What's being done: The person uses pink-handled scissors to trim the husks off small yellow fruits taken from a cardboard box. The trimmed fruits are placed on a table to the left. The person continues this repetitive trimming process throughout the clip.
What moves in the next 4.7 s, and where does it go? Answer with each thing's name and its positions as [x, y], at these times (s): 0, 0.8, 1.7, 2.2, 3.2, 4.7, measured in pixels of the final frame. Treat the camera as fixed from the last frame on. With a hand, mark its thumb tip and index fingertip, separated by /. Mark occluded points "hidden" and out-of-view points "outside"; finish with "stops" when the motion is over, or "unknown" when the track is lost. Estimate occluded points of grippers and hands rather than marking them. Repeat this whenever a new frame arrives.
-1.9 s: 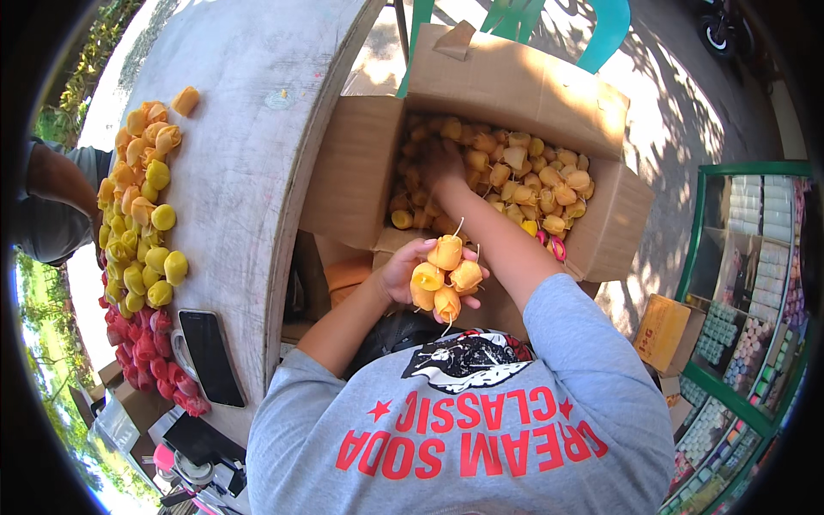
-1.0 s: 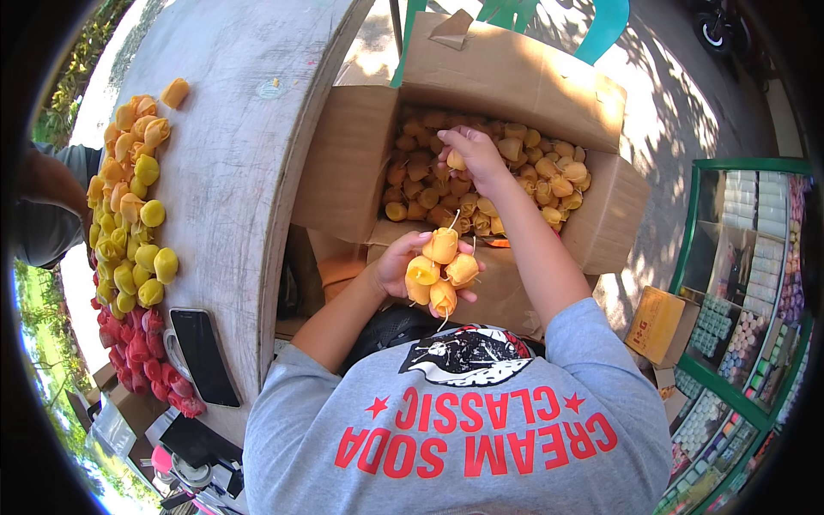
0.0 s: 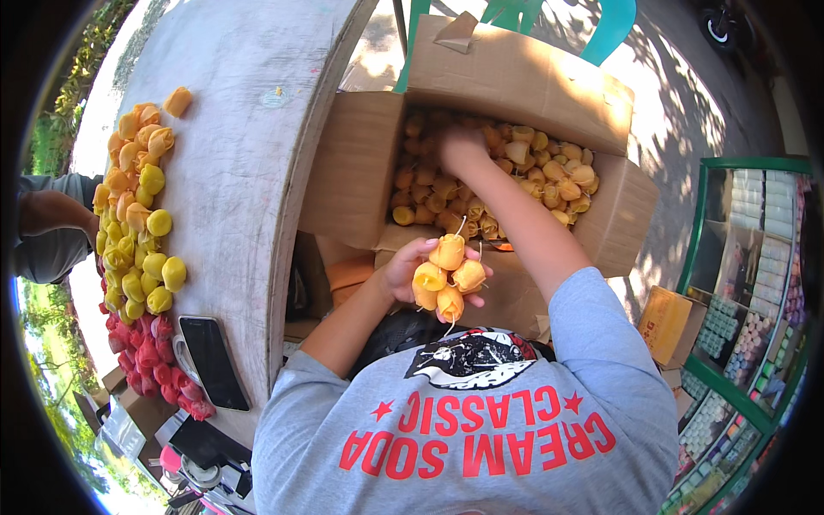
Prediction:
bunch of orange rose-shaped candles: [448, 276] [449, 276] [449, 276] [446, 283] [449, 298] [445, 301]
left hand: [433, 236]/[477, 256] [432, 234]/[477, 257] [433, 236]/[476, 258] [430, 247]/[473, 270] [442, 268]/[479, 293] [434, 272]/[473, 296]
right hand: [419, 152]/[434, 127] [424, 208]/[427, 192] [418, 170]/[422, 150] [411, 172]/[409, 153] [532, 211]/[541, 191] [439, 152]/[445, 133]

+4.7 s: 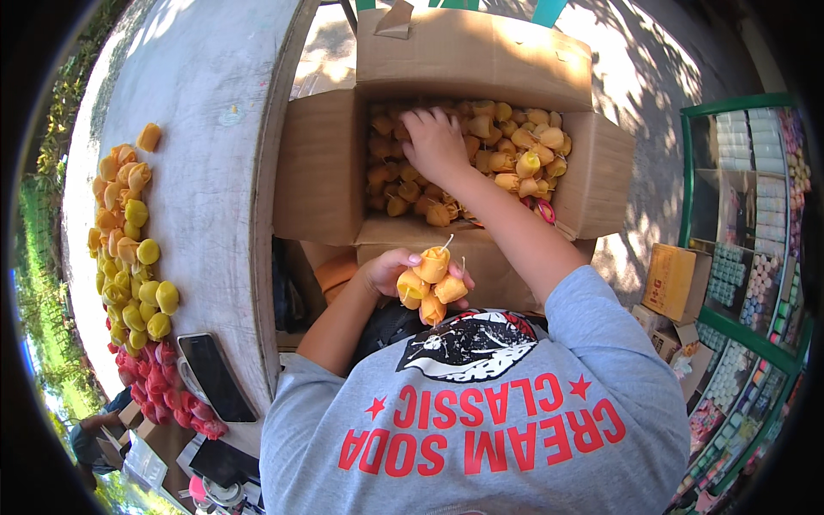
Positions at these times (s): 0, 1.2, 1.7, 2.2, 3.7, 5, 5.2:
bunch of orange rose-shaped candles: [430, 285] [429, 283] [430, 285] [431, 284] [457, 201] hidden hidden
orange utility knife: [494, 220] [494, 220] hidden hidden hidden [545, 235] [523, 233]
left hand: [414, 257]/[458, 275] [414, 258]/[458, 276] [417, 257]/[459, 278] [415, 257]/[458, 273] [453, 160]/[468, 174] [443, 177]/[457, 174] [430, 164]/[448, 170]
right hand: [405, 140]/[407, 121] [378, 206]/[378, 194] [414, 180]/[397, 170] [410, 172]/[407, 155] [491, 233]/[489, 221] [521, 211]/[514, 204] [498, 231]/[504, 223]

